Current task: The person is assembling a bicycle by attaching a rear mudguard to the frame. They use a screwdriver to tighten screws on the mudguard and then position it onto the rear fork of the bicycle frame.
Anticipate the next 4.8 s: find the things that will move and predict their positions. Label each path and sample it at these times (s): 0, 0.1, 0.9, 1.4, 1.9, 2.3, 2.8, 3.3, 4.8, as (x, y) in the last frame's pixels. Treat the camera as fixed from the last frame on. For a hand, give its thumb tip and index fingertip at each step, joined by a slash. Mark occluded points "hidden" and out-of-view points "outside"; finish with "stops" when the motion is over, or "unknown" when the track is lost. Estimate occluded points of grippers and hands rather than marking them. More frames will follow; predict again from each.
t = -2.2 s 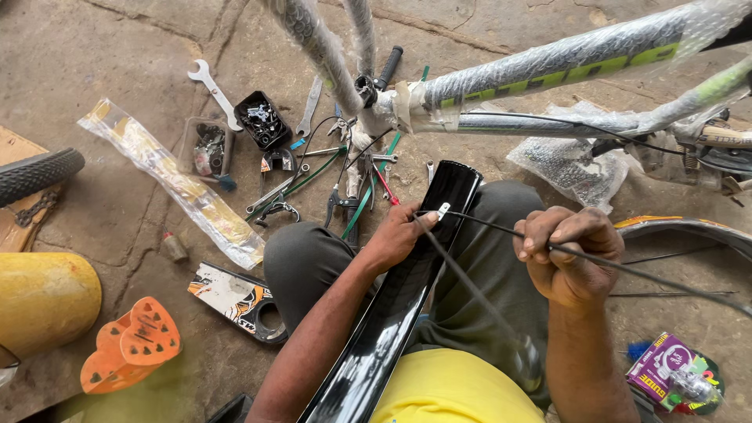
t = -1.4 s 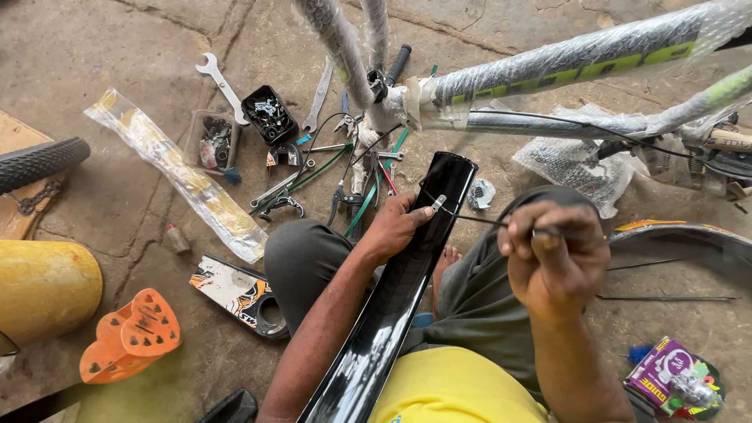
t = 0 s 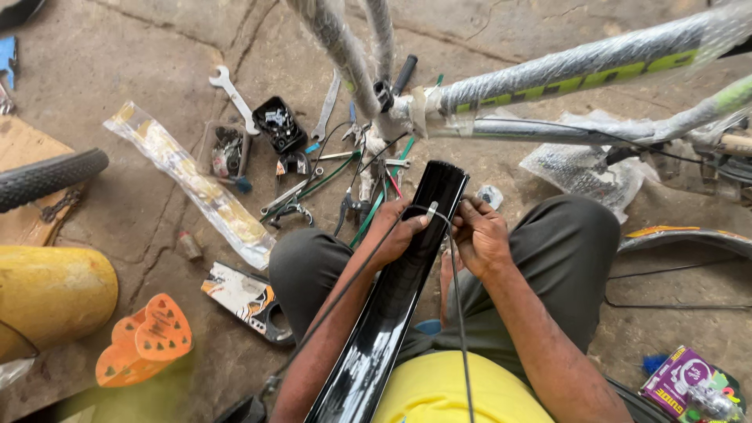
right hand: (465, 199)/(462, 194) (447, 215)/(443, 207) (431, 217)/(425, 214) (430, 221)/(422, 219) (430, 222)/(420, 222) stops

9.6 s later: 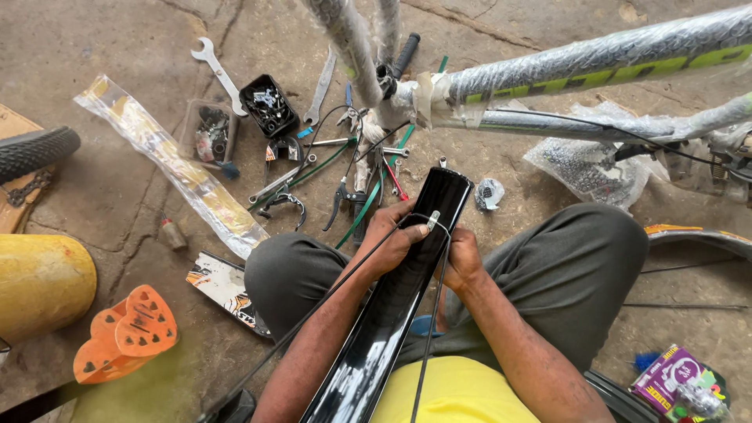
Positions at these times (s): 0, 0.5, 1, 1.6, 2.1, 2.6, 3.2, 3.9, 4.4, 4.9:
U-shaped wire mudguard stay: (447, 233) (446, 230) (440, 225) (439, 228) (442, 221) (442, 216) (440, 215) stops
left hand: (425, 229)/(427, 202) (424, 228)/(426, 205) (428, 215)/(420, 214) (421, 218)/(417, 221) (421, 216)/(423, 220) (419, 211)/(422, 215) (423, 214)/(421, 216) (406, 199)/(398, 220) (407, 203)/(398, 219) (404, 199)/(397, 211)
right hand: (437, 224)/(420, 219) (441, 218)/(422, 216) (444, 213)/(427, 215) (437, 216)/(420, 219) (437, 222)/(422, 217) (440, 211)/(426, 213) (444, 207)/(431, 212) (440, 209)/(429, 202) (454, 199)/(454, 189) (430, 214)/(433, 210)

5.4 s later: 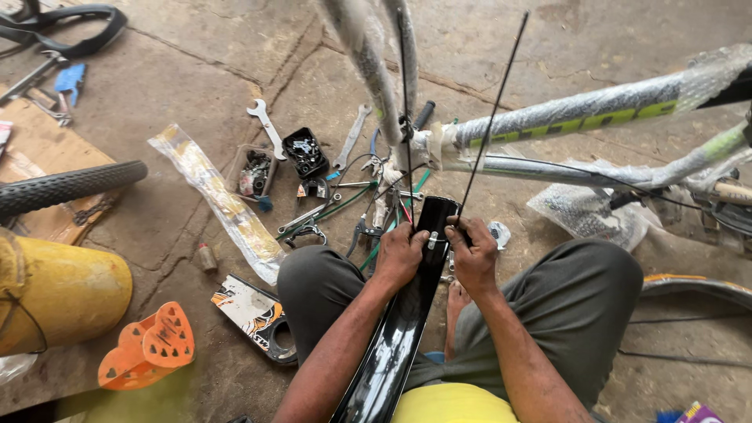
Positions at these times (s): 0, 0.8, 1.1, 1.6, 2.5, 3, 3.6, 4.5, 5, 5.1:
glossy black mudguard: (402, 320) (406, 303) (419, 292) (451, 272) (374, 207) (289, 192) (305, 184) (335, 207) stops
U-shaped wire mudguard stay: (449, 235) (451, 213) (476, 202) (538, 220) hidden hidden hidden hidden hidden hidden
red screwdriver: (404, 209) (404, 209) (404, 209) (404, 209) (404, 209) (404, 209) (408, 237) (436, 272) (429, 271) (428, 271)
left hand: (426, 232)/(415, 238) (429, 211)/(430, 214) (450, 195)/(450, 188) (413, 258)/(405, 260) (388, 267)/(351, 244) (312, 198)/(297, 191) (333, 194)/(323, 191) (363, 218)/(355, 212) stops
right hand: (449, 229)/(452, 220) (458, 240)/(470, 222) (466, 247)/(433, 244) (504, 222)/(483, 210) (372, 237)/(408, 203) (327, 236)/(342, 197) (408, 255)/(415, 245) (449, 309)/(457, 268) (469, 306)/(447, 274) (467, 298)/(447, 270)

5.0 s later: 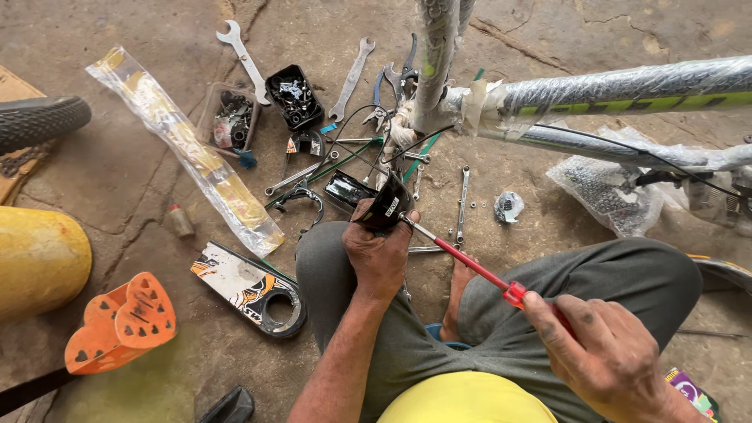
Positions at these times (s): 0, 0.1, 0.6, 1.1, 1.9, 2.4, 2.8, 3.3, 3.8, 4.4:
red screwdriver: (508, 289) (508, 290) (517, 272) (511, 282) (519, 272) (516, 278) (516, 277) (506, 289) (514, 287) (507, 290)
left hand: (414, 214)/(402, 209) (414, 213)/(404, 208) (410, 218)/(400, 212) (410, 220)/(399, 214) (408, 225)/(400, 216) (407, 223)/(398, 210) (401, 227)/(394, 221) (401, 227)/(391, 222) (401, 230)/(393, 222) (396, 234)/(384, 223)
right hand: (549, 327)/(533, 297) (548, 319)/(533, 292) (545, 304)/(544, 266) (537, 307)/(534, 278) (533, 295)/(525, 266) (554, 279)/(556, 255) (554, 291)/(555, 265) (541, 325)/(542, 296) (538, 320)/(542, 285) (536, 326)/(538, 288)

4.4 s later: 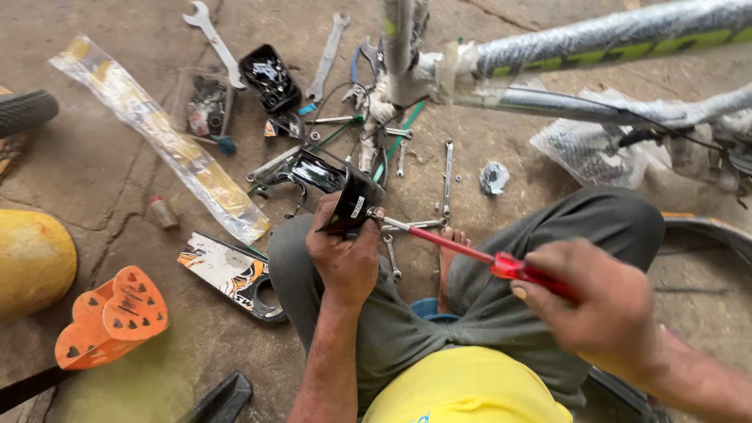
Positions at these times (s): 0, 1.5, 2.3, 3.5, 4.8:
glossy black mudguard: (348, 195) (342, 197) (337, 204) (343, 204) (422, 218)
red screwdriver: (493, 262) (477, 279) (478, 288) (474, 272) (516, 165)
left hand: (378, 214)/(365, 203) (374, 214)/(368, 202) (371, 218)/(363, 209) (372, 218)/(366, 200) (332, 203)/(362, 193)
right hand: (521, 293)/(522, 255) (510, 318)/(501, 279) (512, 318)/(501, 275) (503, 318)/(495, 276) (507, 193)/(473, 196)

